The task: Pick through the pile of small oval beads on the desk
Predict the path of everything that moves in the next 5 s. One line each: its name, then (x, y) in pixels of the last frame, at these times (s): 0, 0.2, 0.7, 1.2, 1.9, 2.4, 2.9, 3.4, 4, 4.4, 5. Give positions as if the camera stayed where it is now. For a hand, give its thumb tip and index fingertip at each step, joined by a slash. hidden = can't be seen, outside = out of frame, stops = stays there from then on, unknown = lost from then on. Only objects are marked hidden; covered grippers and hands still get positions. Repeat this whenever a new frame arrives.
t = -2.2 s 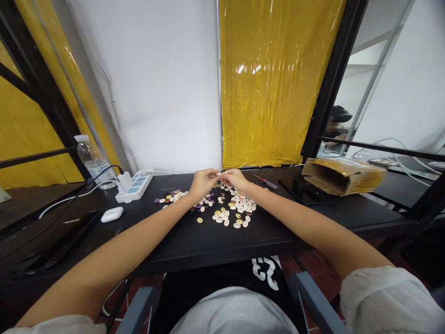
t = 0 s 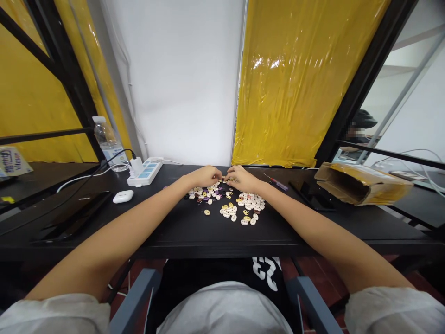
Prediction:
left hand: (216, 181)/(223, 183) (216, 182)/(223, 183) (221, 175)/(219, 180) (224, 173)/(222, 176) (223, 175)/(225, 174) (225, 171)/(225, 173) (227, 170)/(227, 174) (226, 172)/(227, 171) (227, 174)/(228, 170) (227, 175)/(228, 172) (226, 172)/(228, 169)
right hand: (228, 183)/(224, 182) (228, 183)/(226, 183) (227, 178)/(229, 181) (229, 180)/(229, 183) (229, 176)/(230, 176) (228, 173)/(228, 172) (228, 173)/(228, 172) (229, 173)/(228, 172) (227, 173)/(228, 171) (227, 176)/(228, 174) (229, 171)/(229, 172)

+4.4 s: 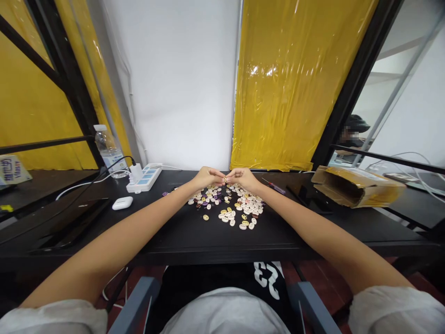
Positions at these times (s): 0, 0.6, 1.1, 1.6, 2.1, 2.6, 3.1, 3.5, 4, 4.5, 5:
left hand: (226, 180)/(226, 177) (225, 177)/(227, 174) (203, 175)/(204, 177) (210, 187)/(211, 187) (207, 187)/(209, 187) (213, 189)/(221, 190) (210, 189)/(217, 189) (219, 186)/(222, 185) (223, 185)/(225, 181) (224, 181)/(224, 176) (225, 179)/(226, 174)
right hand: (225, 181)/(227, 179) (228, 176)/(228, 177) (226, 178)/(227, 180) (232, 187)/(226, 188) (229, 185)/(228, 186) (230, 181)/(224, 183) (230, 181)/(225, 179) (227, 182)/(224, 182) (226, 184)/(227, 179) (224, 180)/(229, 174) (225, 178)/(231, 173)

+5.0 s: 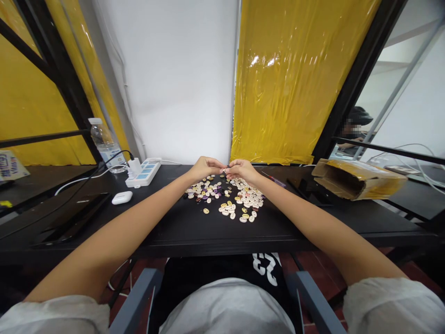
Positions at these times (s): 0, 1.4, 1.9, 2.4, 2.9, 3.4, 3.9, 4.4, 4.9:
left hand: (224, 173)/(226, 168) (227, 172)/(228, 168) (228, 170)/(229, 167) (228, 172)/(230, 169) (227, 171)/(228, 169) (208, 168)/(212, 170) (194, 171)/(192, 173) (225, 180)/(230, 181) (230, 184)/(231, 187)
right hand: (225, 173)/(230, 167) (225, 170)/(232, 163) (225, 169)/(233, 163) (228, 171)/(236, 164) (224, 170)/(231, 166) (244, 170)/(244, 169) (243, 182)/(243, 182) (243, 176)/(241, 176) (241, 180)/(235, 177)

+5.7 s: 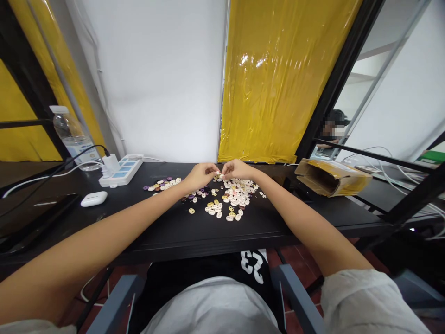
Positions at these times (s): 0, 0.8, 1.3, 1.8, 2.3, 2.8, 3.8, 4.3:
left hand: (218, 173)/(220, 175) (217, 168)/(217, 168) (217, 170)/(216, 169) (218, 173)/(219, 174) (216, 171)/(217, 172) (193, 169)/(191, 174) (218, 186)/(221, 187) (217, 181)/(217, 178)
right hand: (223, 179)/(222, 178) (219, 174)/(219, 169) (218, 174)/(219, 168) (217, 177)/(219, 172) (215, 177)/(219, 172) (228, 183)/(228, 182) (228, 177)/(222, 176) (223, 180)/(221, 176)

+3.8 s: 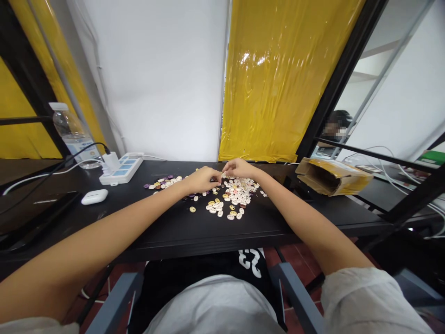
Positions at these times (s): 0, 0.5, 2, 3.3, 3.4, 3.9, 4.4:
left hand: (219, 184)/(222, 186) (217, 180)/(218, 177) (220, 175)/(220, 172) (217, 173)/(221, 170) (213, 172)/(219, 170) (201, 172)/(202, 177) (219, 184)/(228, 185)
right hand: (228, 176)/(223, 174) (224, 178)/(221, 175) (221, 175)/(222, 172) (223, 174)/(221, 173) (224, 176)/(222, 175) (225, 181)/(224, 180) (238, 179)/(232, 181)

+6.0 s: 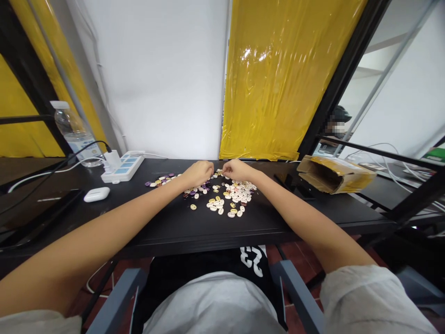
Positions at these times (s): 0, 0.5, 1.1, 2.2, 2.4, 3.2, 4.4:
left hand: (210, 170)/(212, 176) (204, 181)/(209, 183) (216, 176)/(221, 176) (218, 180)/(227, 181) (221, 182)/(226, 183) (221, 181)/(220, 184) (220, 175)/(218, 179)

